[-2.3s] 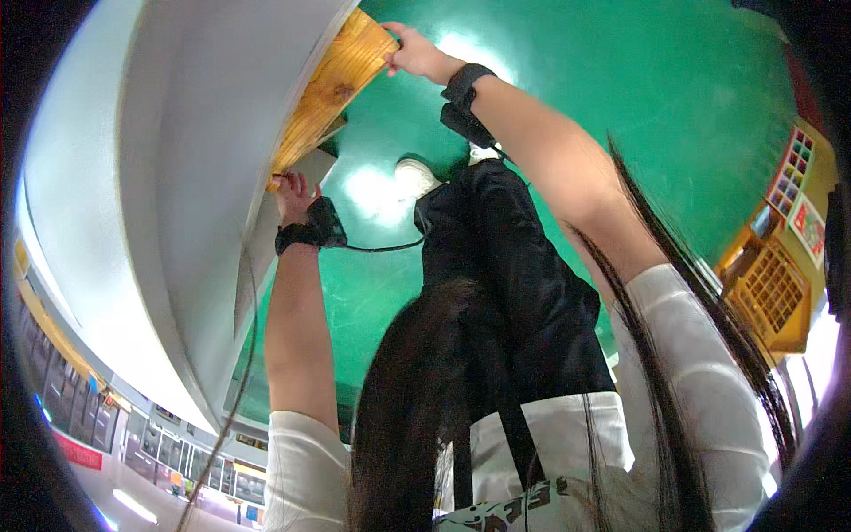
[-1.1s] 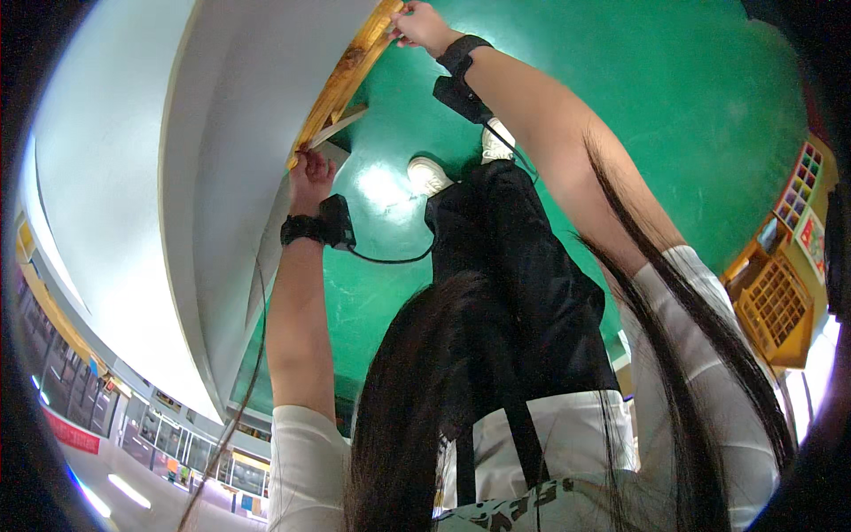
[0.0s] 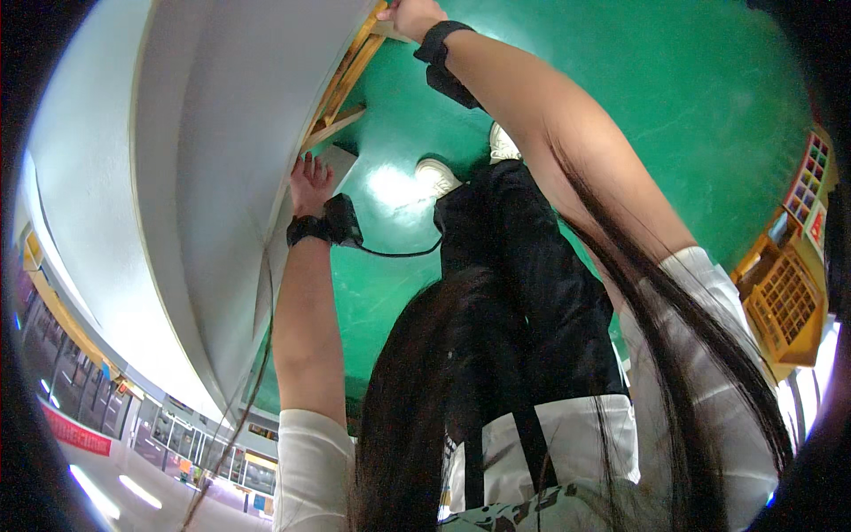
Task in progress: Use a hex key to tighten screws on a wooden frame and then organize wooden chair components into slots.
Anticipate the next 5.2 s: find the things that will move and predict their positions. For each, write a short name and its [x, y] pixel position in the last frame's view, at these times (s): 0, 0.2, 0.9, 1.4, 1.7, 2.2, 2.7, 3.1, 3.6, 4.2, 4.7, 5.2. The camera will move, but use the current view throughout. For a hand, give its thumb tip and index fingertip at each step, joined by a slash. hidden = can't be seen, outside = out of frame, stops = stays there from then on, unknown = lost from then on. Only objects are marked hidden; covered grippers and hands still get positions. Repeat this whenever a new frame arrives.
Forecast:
wooden stool: [344, 78] [347, 74] [358, 65] [358, 65] [358, 65] [358, 65] [358, 65] [358, 65] hidden hidden hidden hidden
left hand: [296, 157]/[301, 154] [297, 152]/[302, 150] [301, 271]/[306, 266] [294, 365]/[300, 333] [215, 322]/[253, 282] [197, 246]/[286, 176] [199, 265]/[270, 211] unknown
right hand: [377, 14]/[398, 10] [376, 7]/[401, 4] [595, 221]/[601, 227] [631, 280]/[631, 290] [681, 242]/[676, 245] [747, 198]/[742, 191] [748, 189]/[741, 189] unknown

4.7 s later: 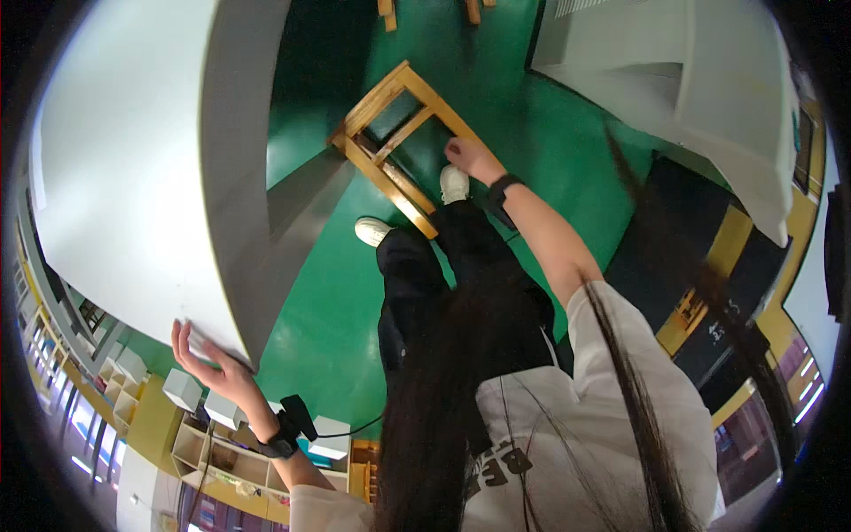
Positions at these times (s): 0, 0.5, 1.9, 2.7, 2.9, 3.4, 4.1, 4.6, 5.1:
wooden stool: [398, 138] [396, 135] [395, 128] [393, 89] [403, 95] [434, 108] [444, 130] stops
left hand: [202, 341]/[185, 323] [204, 386]/[174, 372] [236, 377]/[184, 357] [258, 347]/[190, 322] [256, 346]/[189, 321] [256, 347]/[190, 319] [249, 344]/[186, 320] [249, 342]/[186, 320] [254, 336]/[196, 318]
right hand: [450, 151]/[451, 151] [394, 125]/[396, 129] [412, 108]/[416, 110] [431, 87]/[435, 93] [453, 95]/[457, 102] [484, 130]/[485, 128] [491, 158]/[487, 144] [489, 146]/[542, 122] [490, 151]/[524, 101]

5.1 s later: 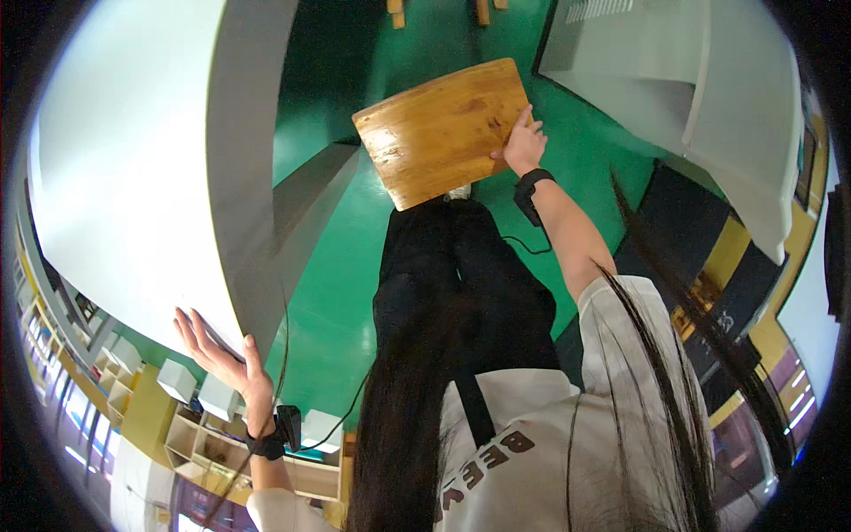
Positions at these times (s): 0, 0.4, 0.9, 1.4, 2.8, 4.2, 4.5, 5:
wooden stool: [445, 132] [450, 134] [452, 140] [453, 140] [425, 125] [377, 96] [372, 95] [359, 98]
left hand: [245, 333]/[188, 312] [247, 333]/[189, 309] [248, 333]/[190, 313] [250, 352]/[216, 333] [365, 170]/[371, 178] [365, 179]/[374, 183] [374, 177]/[379, 179] [332, 184]/[336, 186]
right hand: [495, 154]/[532, 105] [513, 135]/[537, 103] [503, 154]/[542, 104] [493, 160]/[536, 108] [474, 88]/[476, 77] [400, 50]/[411, 28] [406, 44]/[424, 44] [402, 69]/[420, 67]

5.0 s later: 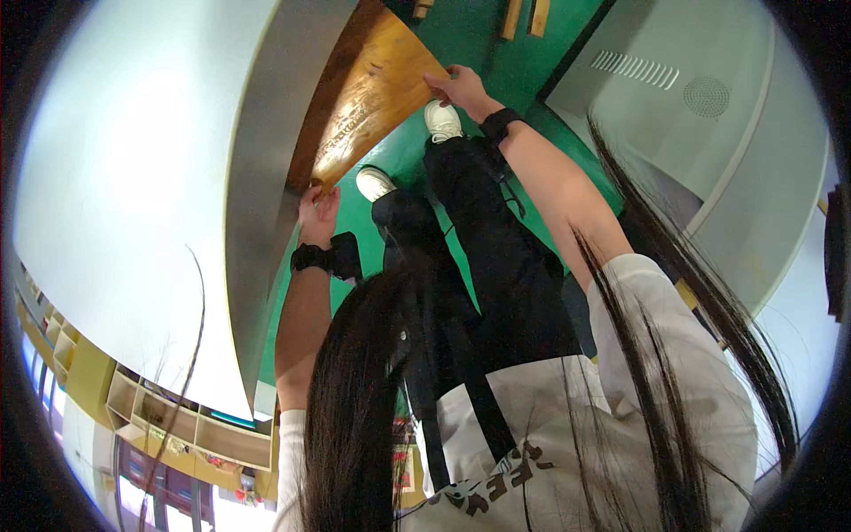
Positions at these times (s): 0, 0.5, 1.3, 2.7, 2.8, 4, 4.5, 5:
wooden stool: [364, 96] [368, 94] [365, 86] [337, 113] [331, 118] hidden hidden [324, 111]
left hand: [316, 185]/[320, 186] [322, 188]/[328, 182] [319, 178]/[318, 174] [328, 178]/[335, 180] [325, 183]/[332, 185] [301, 179]/[301, 172] [298, 166]/[301, 157] [294, 157]/[296, 155]
right hand: [422, 78]/[438, 76] [425, 64]/[436, 57] [406, 44]/[421, 33] [363, 21]/[376, 6] [361, 28]/[373, 11] outside [339, 1]/outside [338, 4]/outside

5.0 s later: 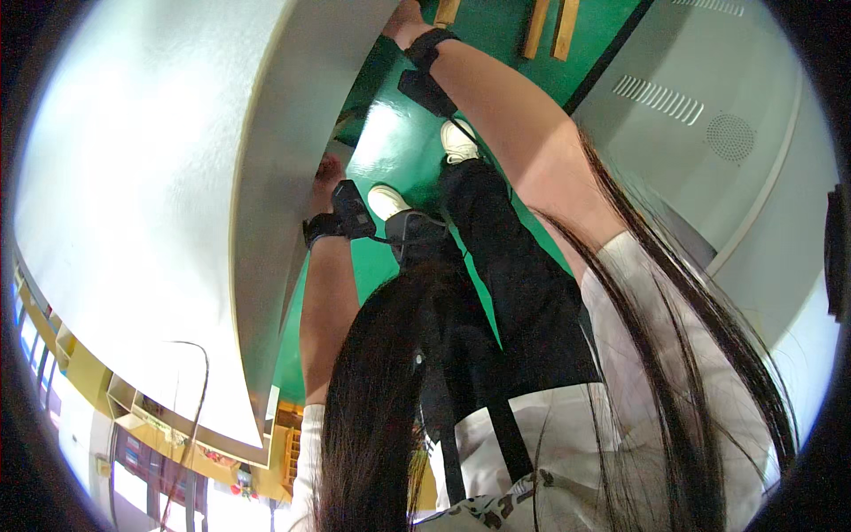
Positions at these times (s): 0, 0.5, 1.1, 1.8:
wooden stool: [347, 117] [346, 87] [334, 84] [340, 64]
left hand: [310, 161]/[313, 160] [306, 172]/[311, 178] [309, 157]/[315, 159] [308, 182]/[318, 175]
right hand: [370, 10]/outside [365, 28]/[373, 19] outside [490, 154]/[492, 155]

